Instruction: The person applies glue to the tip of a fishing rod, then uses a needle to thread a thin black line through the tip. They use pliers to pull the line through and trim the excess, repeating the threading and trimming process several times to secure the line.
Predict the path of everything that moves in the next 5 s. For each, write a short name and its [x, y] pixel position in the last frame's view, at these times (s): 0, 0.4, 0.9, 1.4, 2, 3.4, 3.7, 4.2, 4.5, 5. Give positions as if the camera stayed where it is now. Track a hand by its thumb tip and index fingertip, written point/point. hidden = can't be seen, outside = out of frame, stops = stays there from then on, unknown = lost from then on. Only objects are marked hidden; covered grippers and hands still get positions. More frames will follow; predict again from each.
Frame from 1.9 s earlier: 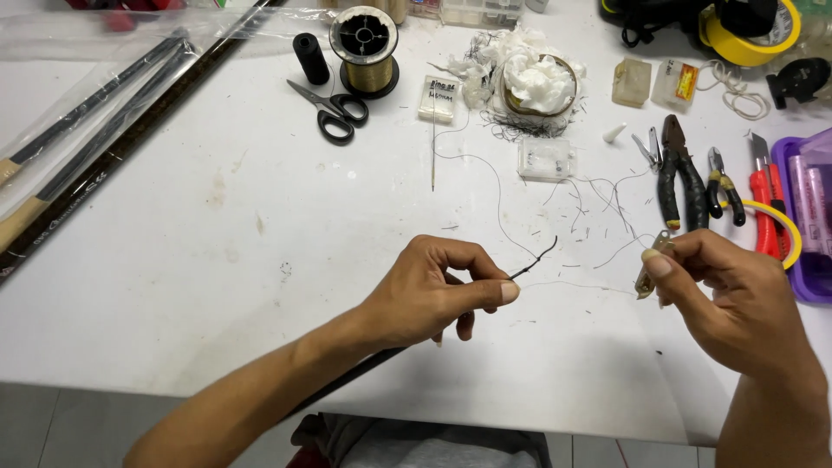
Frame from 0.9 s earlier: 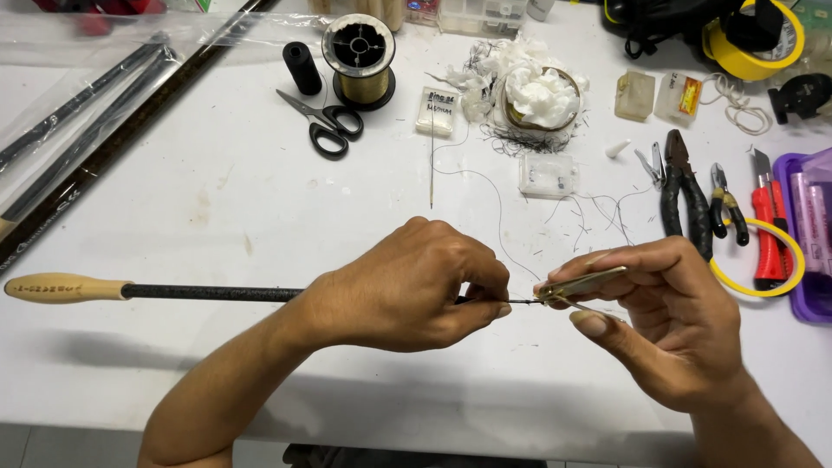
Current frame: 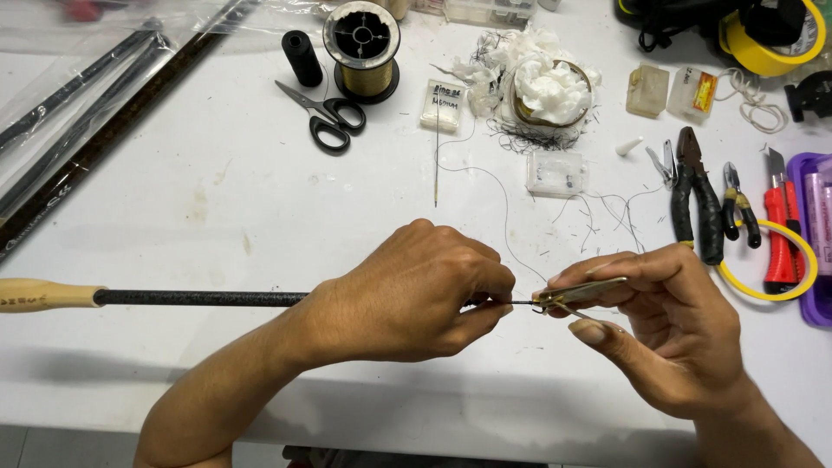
black fishing rod with wooden handle: [266, 299] [267, 298] [268, 298] [233, 339] [393, 429] [414, 416] stops
gold nail clipper: [578, 299] [579, 302] [584, 292] [642, 274] [657, 268] stops
fine length of thread: hidden hidden hidden [586, 317] [585, 327] [570, 316] stops
left hand: [492, 301]/[477, 318] [489, 301]/[479, 318] [492, 294]/[488, 310] [480, 289]/[468, 298] [519, 309]/[514, 319] [507, 311]/[509, 302] [506, 311]/[512, 302] [504, 311]/[518, 311] [506, 312]/[519, 297] [506, 312]/[515, 307]
right hand: [583, 330]/[608, 283] [585, 332]/[611, 289] [590, 317]/[619, 281] [635, 264]/[646, 280] [625, 266]/[617, 239] [592, 322]/[585, 319] [592, 320]/[585, 316] [585, 316]/[579, 313] stops

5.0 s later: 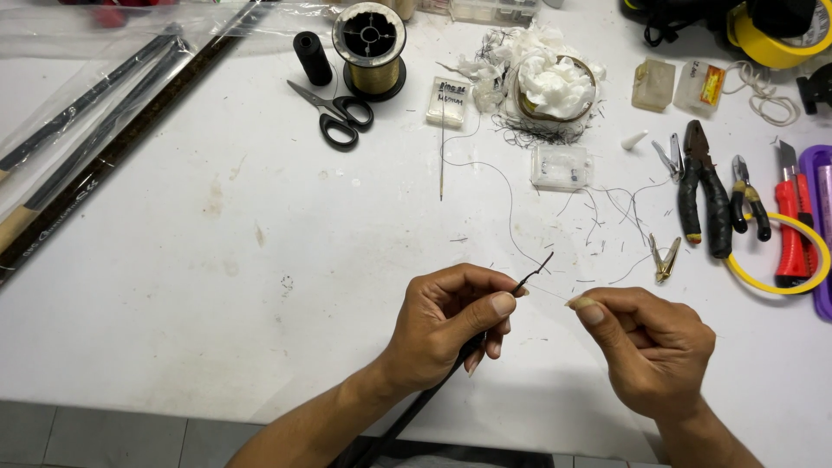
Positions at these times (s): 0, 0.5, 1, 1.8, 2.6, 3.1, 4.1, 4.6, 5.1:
black fishing rod with wooden handle: [420, 402] [421, 402] [421, 405] [423, 406] [419, 409] [419, 410] [412, 419] stops
fine length of thread: [567, 302] [573, 305] [568, 306] [566, 317] [565, 310] [556, 306] [551, 308] stops
left hand: [508, 300]/[517, 295] [508, 300]/[517, 295] [509, 305]/[521, 300] [505, 302]/[524, 304] [515, 305]/[532, 314] [513, 299]/[526, 318] [532, 301]/[518, 297] [534, 303]/[527, 302] [528, 298]/[523, 300]
right hand: [588, 306]/[581, 303] [594, 309]/[588, 307] [588, 311]/[583, 308] [584, 320]/[579, 324] [584, 314]/[578, 314] [575, 308]/[566, 311] [568, 310]/[561, 313] [573, 309]/[566, 311] [571, 316]/[565, 320]

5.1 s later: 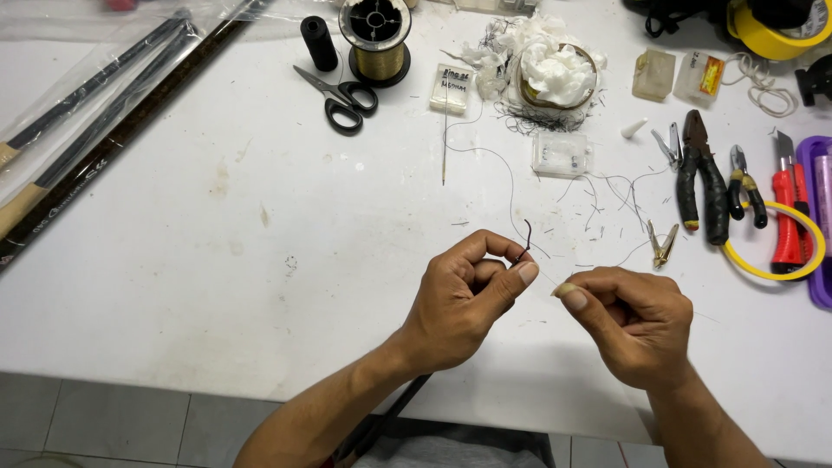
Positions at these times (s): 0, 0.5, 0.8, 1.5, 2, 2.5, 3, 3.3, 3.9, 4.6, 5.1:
black fishing rod with wooden handle: [415, 387] [408, 383] [403, 380] [398, 382] [406, 381] [404, 380] stops
long metal needle: [445, 137] [445, 137] [445, 137] [476, 124] [600, 176] [594, 174] [614, 224] [572, 290] stops
fine length of thread: [555, 289] [588, 295] [581, 292] [581, 293] [581, 294] [578, 293] [581, 293] hidden hidden hidden hidden
left hand: [530, 270]/[525, 274] [510, 265]/[500, 270] [498, 262]/[504, 261] [496, 261]/[502, 258] [504, 264]/[493, 271] [503, 262]/[492, 270] [504, 265]/[493, 270] [507, 268]/[499, 272] stops
right hand: [571, 292]/[565, 297] [646, 161]/[638, 156] [504, 168]/[513, 166] [480, 148]/[486, 154] [616, 179]/[620, 189] [609, 177]/[613, 190] [646, 238]/[650, 243] [611, 303]/[621, 298] [598, 296]/[609, 295] [601, 298]/[613, 295] [604, 296]/[617, 296]

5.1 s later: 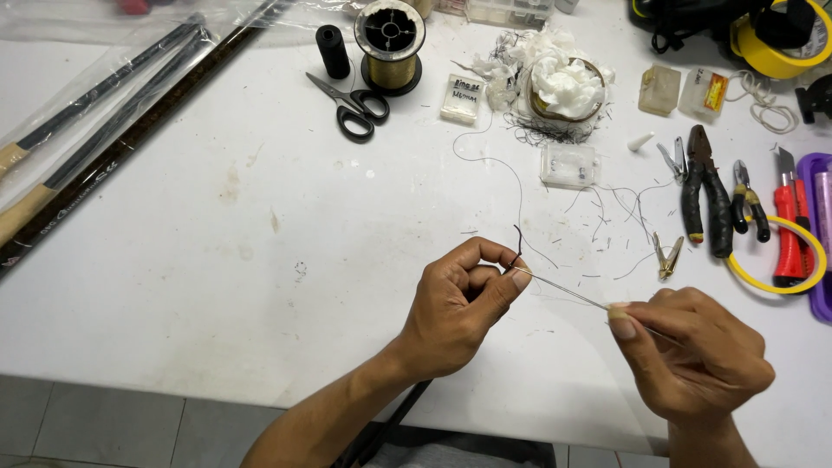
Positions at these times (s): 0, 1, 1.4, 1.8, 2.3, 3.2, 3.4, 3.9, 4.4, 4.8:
black fishing rod with wooden handle: [415, 394] [413, 395] [408, 396] [408, 396] [413, 397] [420, 396] [422, 396] [424, 398] [428, 396] [434, 393]
gold nail clipper: [667, 259] [667, 259] [667, 259] [667, 259] [667, 259] [667, 259] [680, 268] [785, 252] [729, 272] [675, 284]
long metal needle: [585, 299] [536, 172] [454, 128] [454, 142] stops
left hand: [524, 278]/[515, 279] [514, 280]/[519, 276] [513, 281]/[516, 274] [508, 278]/[514, 274] [509, 277]/[500, 284] [517, 281]/[506, 288] [520, 281]/[509, 288] [522, 284]/[511, 288] [516, 276]/[520, 268] [501, 279]/[523, 269]
right hand: [617, 307]/[630, 308] [529, 190]/[532, 201] [452, 145]/[460, 161] [483, 124]/[506, 155] [616, 415]/[622, 417] [675, 253]/[712, 237] [652, 268]/[691, 245] [766, 252]/[746, 246] [675, 271]/[704, 261] [629, 282]/[634, 275]

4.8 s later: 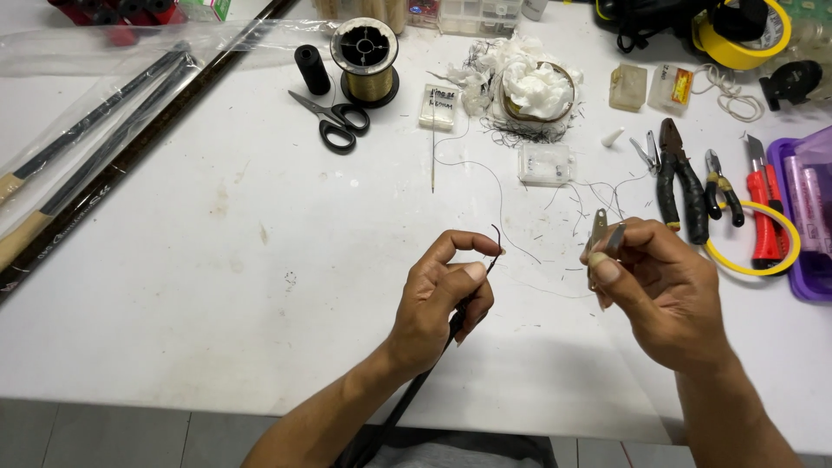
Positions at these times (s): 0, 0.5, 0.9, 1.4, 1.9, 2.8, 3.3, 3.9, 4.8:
gold nail clipper: [602, 244] [545, 214] [562, 210] [586, 259] [562, 287] [541, 294] [538, 295] [546, 290] [664, 264]
left hand: [476, 267]/[498, 257] [484, 283]/[495, 247] [482, 283]/[498, 248] [510, 287]/[504, 254] [510, 288]/[502, 284] [521, 300]/[520, 296] [520, 301]/[518, 299] [524, 299]/[521, 301] [517, 282]/[514, 286]
right hand: [601, 265]/[606, 258] [510, 257]/[542, 217] [542, 251]/[562, 215] [605, 271]/[587, 268] [562, 318]/[608, 287] [543, 326]/[588, 299] [543, 322]/[583, 302] [546, 319]/[589, 296] [586, 278]/[561, 236]

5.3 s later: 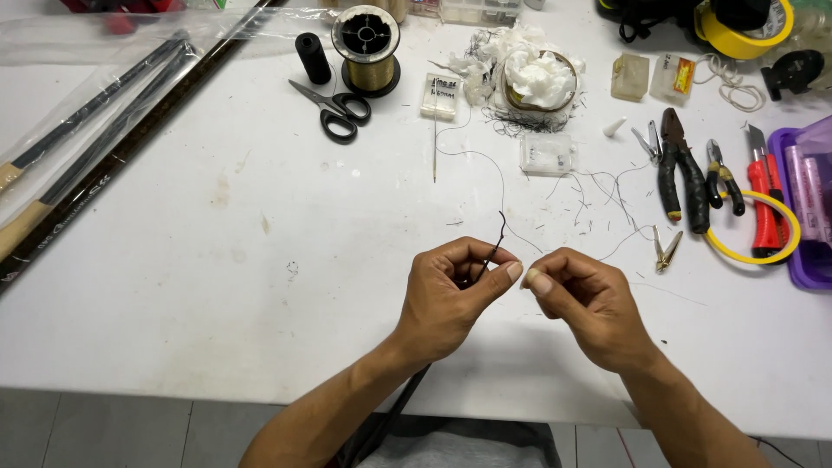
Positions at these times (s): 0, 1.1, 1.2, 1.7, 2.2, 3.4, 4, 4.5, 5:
black fishing rod with wooden handle: [417, 378] [484, 332] [490, 333] [495, 335] [500, 332] [547, 324] [508, 338] [482, 345] [489, 342]
left hand: [516, 268]/[511, 264] [505, 257]/[524, 268] [523, 279]/[525, 285] [540, 298]/[538, 298] [532, 288]/[550, 296] [552, 327]/[566, 313] [550, 306]/[548, 314] [537, 300]/[554, 271] [541, 302]/[554, 272]
right hand: [538, 278]/[520, 284] [595, 219]/[582, 217] [606, 211]/[590, 211] [665, 186]/[645, 185] [667, 187]/[649, 188] outside/[826, 145] [686, 190]/[669, 192] [618, 238]/[602, 238] [641, 220]/[625, 220]

